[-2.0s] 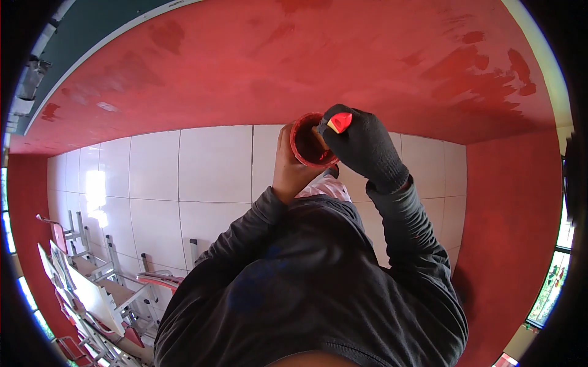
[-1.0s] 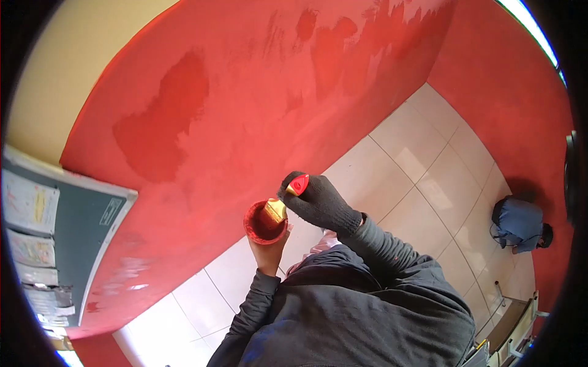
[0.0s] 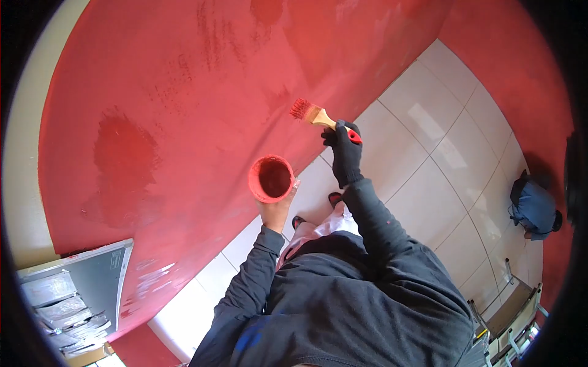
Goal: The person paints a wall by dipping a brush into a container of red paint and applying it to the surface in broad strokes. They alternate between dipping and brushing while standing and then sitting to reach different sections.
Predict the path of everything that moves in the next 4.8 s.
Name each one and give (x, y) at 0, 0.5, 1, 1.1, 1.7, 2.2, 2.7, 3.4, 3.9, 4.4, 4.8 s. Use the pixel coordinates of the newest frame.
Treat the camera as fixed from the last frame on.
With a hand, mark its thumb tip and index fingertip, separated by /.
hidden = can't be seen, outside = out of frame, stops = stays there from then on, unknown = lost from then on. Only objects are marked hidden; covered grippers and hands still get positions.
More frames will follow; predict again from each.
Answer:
red plastic paint cup: (272, 179) (244, 207) (238, 217) (237, 218) (238, 217) (236, 214) (237, 213) (238, 213) (240, 215) (236, 220) (232, 221)
paintbrush with red-tipped wooden handle: (323, 120) (299, 110) (280, 108) (285, 118) (324, 94) (321, 128) (323, 118) (327, 118) (327, 107) (281, 107) (305, 150)
left hand: (298, 187)/(279, 173) (270, 207)/(256, 201) (266, 217)/(248, 207) (261, 219)/(236, 206) (266, 217)/(244, 204) (261, 214)/(233, 201) (262, 213)/(235, 200) (263, 212)/(235, 199) (266, 214)/(254, 207) (264, 219)/(241, 206) (255, 220)/(230, 209)
right hand: (339, 124)/(337, 124) (316, 124)/(315, 119) (297, 123)/(295, 114) (302, 134)/(301, 125) (326, 93)/(322, 84) (326, 131)/(326, 128) (335, 125)/(333, 122) (340, 121)/(337, 119) (320, 100)/(314, 92) (296, 113)/(294, 104) (311, 153)/(311, 150)

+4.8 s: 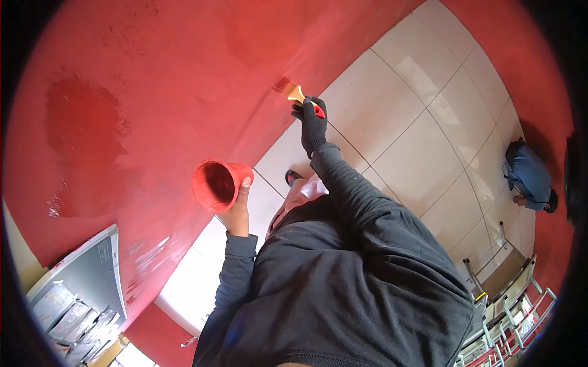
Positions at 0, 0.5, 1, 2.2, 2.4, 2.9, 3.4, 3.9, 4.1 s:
red plastic paint cup: (221, 184) (213, 190) (201, 203) (207, 220) (214, 224) (217, 247) stops
paintbrush with red-tipped wooden handle: (299, 96) (248, 65) (222, 100) (290, 106) (234, 93) (193, 104) (233, 142) (226, 139) (226, 145)
left hand: (248, 181)/(218, 171) (241, 188)/(216, 175) (225, 204)/(208, 191) (230, 219)/(203, 204) (237, 222)/(210, 211) (239, 240)/(213, 236) stops
right hand: (306, 99)/(306, 96) (274, 78)/(268, 67) (232, 107)/(232, 93) (297, 106)/(294, 105) (244, 96)/(243, 89) (233, 112)/(221, 94) (247, 159)/(238, 148) (238, 152)/(223, 141) (241, 159)/(226, 148)

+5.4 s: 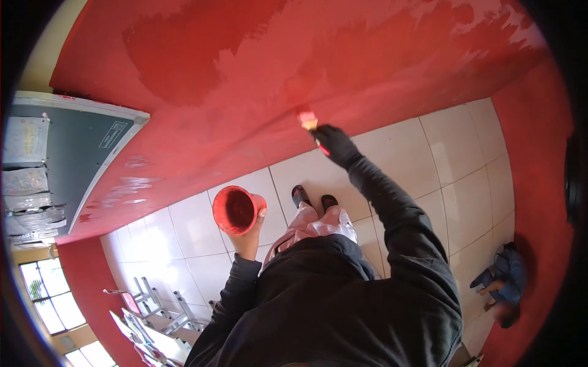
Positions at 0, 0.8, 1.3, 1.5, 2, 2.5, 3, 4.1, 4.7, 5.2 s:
red plastic paint cup: (237, 210) (239, 226) (229, 239) (219, 250) (199, 277) (191, 273) (175, 249) (156, 214) (178, 211) (209, 188)
paintbrush with red-tipped wooden handle: (313, 131) (335, 81) (348, 137) (369, 184) (328, 205) (204, 235) (145, 259) (136, 213) (166, 225) (221, 205)
left hand: (265, 213)/(234, 198) (264, 225)/(235, 215) (252, 238)/(229, 231) (241, 250)/(219, 240) (213, 280)/(192, 272) (205, 278)/(185, 268) (186, 252)/(168, 238) (167, 220)/(147, 203) (192, 226)/(179, 199) (226, 205)/(218, 176)
right hand: (317, 145)/(310, 134) (344, 96)/(335, 82) (349, 148)/(345, 137) (365, 190)/(368, 184) (329, 208)/(331, 202) (210, 242)/(210, 229) (145, 258)/(141, 250) (133, 211)/(136, 207) (166, 225)/(169, 222) (225, 205)/(229, 201)

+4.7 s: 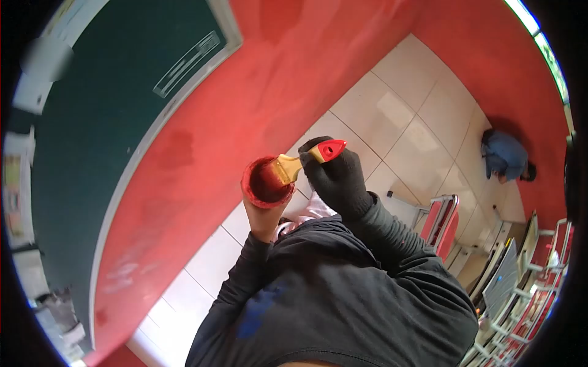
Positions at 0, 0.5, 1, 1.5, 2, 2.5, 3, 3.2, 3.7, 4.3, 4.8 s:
red plastic paint cup: (267, 183) (301, 130) (297, 114) (278, 121) (294, 118) (290, 118) (290, 125) (297, 124) (298, 126) (299, 121) (291, 125)
paintbrush with red-tipped wooden handle: (300, 162) (353, 103) (345, 89) (331, 65) (332, 77) (339, 66) (338, 68) (325, 84) (323, 110) (334, 58) (315, 112)
left hand: (294, 190)/(263, 166) (325, 139)/(303, 117) (320, 117)/(295, 106) (300, 125)/(268, 110) (314, 126)/(281, 107) (312, 125)/(275, 108) (312, 131)/(275, 113) (320, 133)/(283, 112) (321, 137)/(286, 113) (319, 130)/(286, 109) (313, 134)/(277, 114)
right hand: (303, 158)/(303, 155) (358, 100)/(355, 100) (353, 92)/(350, 93) (343, 74)/(338, 72) (334, 82)/(334, 81) (349, 74)/(345, 72) (348, 73)/(344, 72) (338, 91)/(333, 90) (327, 113)/(326, 113) (341, 67)/(338, 64) (320, 114)/(319, 114)

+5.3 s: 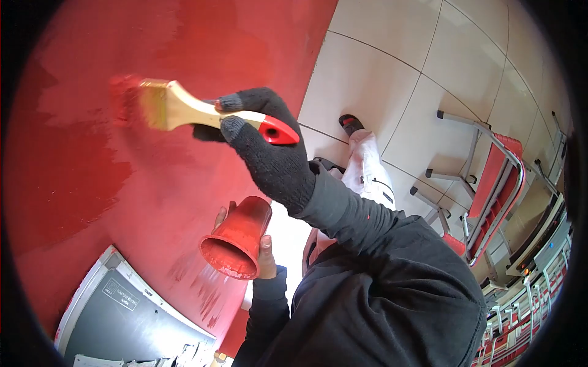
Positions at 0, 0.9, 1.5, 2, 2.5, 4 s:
red plastic paint cup: (237, 239) (235, 243) (239, 249) (244, 247) (244, 244) (253, 252)
paintbrush with red-tipped wooden handle: (202, 113) (205, 134) (251, 69) (303, 59) (278, 41) outside
left hand: (268, 236)/(215, 217) (265, 240)/(215, 218) (275, 243)/(218, 227) (278, 244)/(221, 223) (281, 241)/(222, 219) (295, 248)/(227, 221)
right hand: (229, 121)/(226, 104) (215, 152)/(216, 130) (257, 75)/(258, 67) (311, 60)/(311, 58) (291, 40)/(289, 36) outside

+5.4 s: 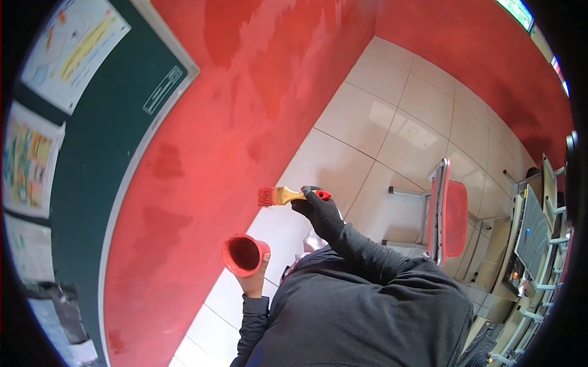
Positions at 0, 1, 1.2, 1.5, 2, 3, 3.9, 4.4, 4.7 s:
red plastic paint cup: (244, 254) (281, 274) (280, 270) (275, 267) (258, 264) (238, 270) (243, 265) (264, 208) (268, 170)
paintbrush with red-tipped wooden handle: (293, 195) (332, 215) (336, 208) (321, 213) (286, 221) (227, 273) (242, 253) (292, 174) (298, 125)
left hand: (269, 256)/(237, 242) (307, 281)/(276, 262) (307, 278)/(275, 258) (301, 275)/(268, 254) (286, 272)/(252, 251) (264, 276)/(226, 256) (268, 272)/(233, 252) (289, 210)/(259, 195) (293, 169)/(268, 159)
right hand: (310, 189)/(303, 191) (361, 206)/(345, 207) (371, 198)/(353, 203) (341, 213)/(336, 206) (304, 213)/(298, 205) (224, 275)/(223, 262) (241, 242)/(241, 231) (301, 155)/(298, 162) (306, 112)/(304, 118)

